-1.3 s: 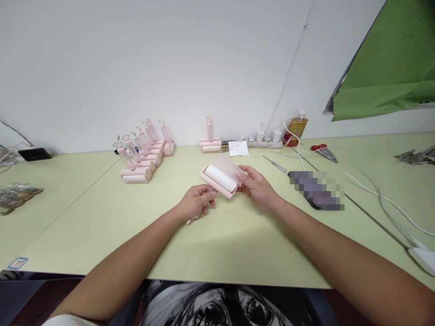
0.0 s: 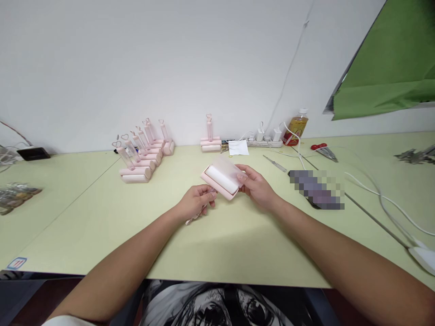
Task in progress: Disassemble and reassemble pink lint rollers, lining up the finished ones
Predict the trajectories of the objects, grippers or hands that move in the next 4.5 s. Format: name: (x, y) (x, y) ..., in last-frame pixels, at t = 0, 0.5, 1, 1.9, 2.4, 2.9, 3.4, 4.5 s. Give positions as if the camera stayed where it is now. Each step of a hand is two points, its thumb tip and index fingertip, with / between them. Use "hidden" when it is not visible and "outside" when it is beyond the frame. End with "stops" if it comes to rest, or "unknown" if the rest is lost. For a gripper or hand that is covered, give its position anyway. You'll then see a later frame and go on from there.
pink lint roller: (218, 184) (218, 185) (218, 185) (218, 186) (218, 185) (220, 179) (209, 172) (212, 145)
translucent roller cover: (228, 170) (228, 172) (227, 173) (225, 180) (223, 180) (228, 178) (214, 175) (213, 153)
left hand: (219, 194)/(214, 199) (219, 196)/(215, 198) (217, 196)/(211, 200) (216, 197)/(211, 202) (219, 197)/(215, 200) (187, 169)/(211, 171) (212, 165)/(209, 168) (177, 125)/(176, 131)
right hand: (237, 175)/(233, 168) (238, 178)/(233, 168) (237, 183)/(233, 167) (230, 191)/(224, 171) (230, 192)/(232, 161) (225, 185)/(230, 168) (213, 204)/(222, 175) (219, 203)/(218, 185)

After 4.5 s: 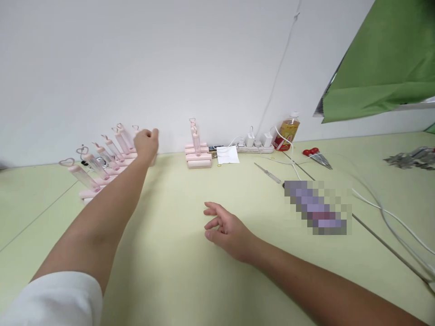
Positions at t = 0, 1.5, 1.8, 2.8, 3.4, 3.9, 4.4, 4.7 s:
pink lint roller frame: hidden (163, 207) (216, 199) (188, 207) (185, 207) (201, 211) (219, 212) (215, 250)
translucent roller cover: hidden (167, 224) (232, 207) (219, 212) (230, 187) (236, 196) stops
white adhesive roll: hidden hidden hidden (200, 206) (198, 206) (213, 209) (225, 200) (215, 230)
clear pink handle tube: hidden (137, 198) (192, 192) (156, 205) (158, 201) (174, 214) (197, 226) (201, 286)
pink heart-loop handle cap: hidden (102, 185) (160, 184) (120, 206) (129, 196) (141, 217) (173, 244) outside
left hand: (157, 132)/(156, 139) (127, 170)/(120, 182) (179, 188)/(176, 195) (184, 203)/(185, 206) (186, 201)/(187, 204) (203, 215)/(196, 211) (180, 201)/(182, 196) (204, 232)/(199, 216)
right hand: (207, 232)/(206, 205) (207, 221)/(205, 200) (212, 218)/(208, 195) (213, 217)/(210, 196) (238, 192)/(233, 176) (208, 213)/(205, 198) (220, 210)/(218, 196) (212, 240)/(205, 230)

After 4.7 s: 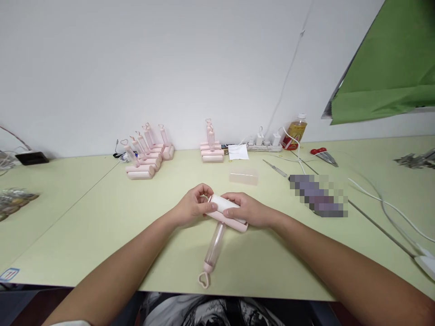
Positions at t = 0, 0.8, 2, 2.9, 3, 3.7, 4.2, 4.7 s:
pink lint roller frame: (226, 220) (229, 220) (223, 209) (223, 213) stops
white adhesive roll: (226, 206) (226, 207) (222, 198) (225, 189) (226, 187) (230, 196) (227, 193) (222, 196)
clear pink handle tube: (215, 244) (226, 246) (221, 233) (222, 236) stops
pink heart-loop handle cap: (206, 275) (224, 283) (220, 265) (224, 269) (218, 268) stops
round pink end cap: hidden hidden hidden hidden hidden (214, 198) (207, 196) (203, 195)
left hand: (218, 205)/(213, 196) (219, 205)/(208, 203) (215, 193)/(206, 196) (215, 200)/(207, 197) (214, 200)/(207, 198) (213, 203)/(217, 191) (208, 199)/(212, 191) (204, 197)/(208, 190)
right hand: (224, 213)/(218, 207) (221, 211)/(220, 207) (216, 200)/(214, 201) (224, 189)/(221, 187) (226, 188)/(223, 185) (233, 184)/(231, 191) (240, 183)/(225, 183) (239, 197)/(225, 189)

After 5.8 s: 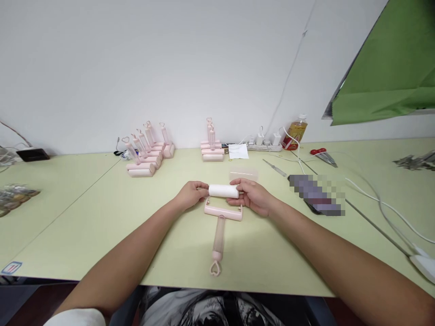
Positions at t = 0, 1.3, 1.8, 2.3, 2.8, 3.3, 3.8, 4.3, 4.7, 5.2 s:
white adhesive roll: (224, 191) (213, 181) (218, 179) (280, 158) (269, 170) (262, 165) stops
round pink end cap: hidden (213, 193) (213, 193) (213, 193) (213, 193) (213, 193) (213, 193) (236, 188) (238, 189) hidden
round pink end cap: (239, 191) (237, 189) (237, 194) (237, 201) (243, 199) (247, 193) (251, 187) (249, 189) (249, 188) hidden
left hand: (209, 193)/(212, 191) (203, 176)/(201, 181) (207, 175)/(206, 180) (232, 200)/(230, 188) (262, 210)/(243, 209) (272, 197)/(255, 190) (243, 178)/(239, 169) (237, 190)/(236, 167) (238, 192)/(237, 166) (240, 175)/(234, 166)
right hand: (236, 189)/(232, 183) (241, 195)/(234, 191) (229, 195)/(228, 175) (273, 155)/(287, 147) (263, 167)/(265, 157) (258, 171)/(259, 153) (257, 173)/(262, 152) (253, 185)/(260, 169) (252, 184)/(260, 172) (235, 202)/(237, 196)

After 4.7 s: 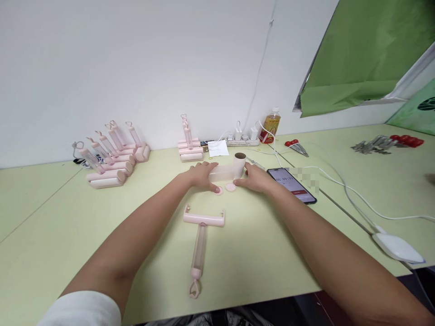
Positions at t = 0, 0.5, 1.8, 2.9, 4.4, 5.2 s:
pink lint roller frame: (204, 218) (204, 218) (189, 206) (216, 180) stops
clear pink handle tube: (200, 246) (200, 246) (211, 207) (229, 173) (223, 180) (201, 199)
pink heart-loop handle cap: (195, 284) (195, 284) hidden (235, 165) (226, 173) (217, 195)
left hand: (220, 192)/(217, 164) (220, 174)/(215, 164) (192, 197)/(193, 201) (213, 180)/(210, 181) (215, 189)/(216, 185) (196, 197)/(192, 200)
right hand: (234, 181)/(241, 168) (217, 204)/(219, 196) (211, 221)/(208, 218) (230, 172)/(240, 178) (225, 183)/(234, 187) (213, 196)/(223, 207)

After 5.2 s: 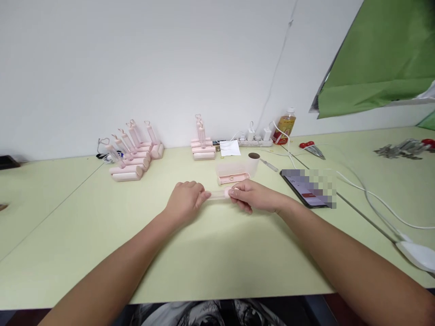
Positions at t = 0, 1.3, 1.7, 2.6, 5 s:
clear pink handle tube: (215, 195) (197, 188) (202, 199) (261, 161) (235, 172)
pink heart-loop handle cap: (230, 192) (242, 172) (258, 179) (256, 181) hidden
left hand: (210, 193)/(204, 197) (203, 185)/(199, 188) (205, 186)/(204, 186) (221, 198)/(217, 196) (169, 145)/(158, 136)
right hand: (226, 193)/(235, 204) (239, 171)/(253, 186) (256, 183)/(266, 184) (259, 158)/(260, 157) (240, 176)/(236, 173)

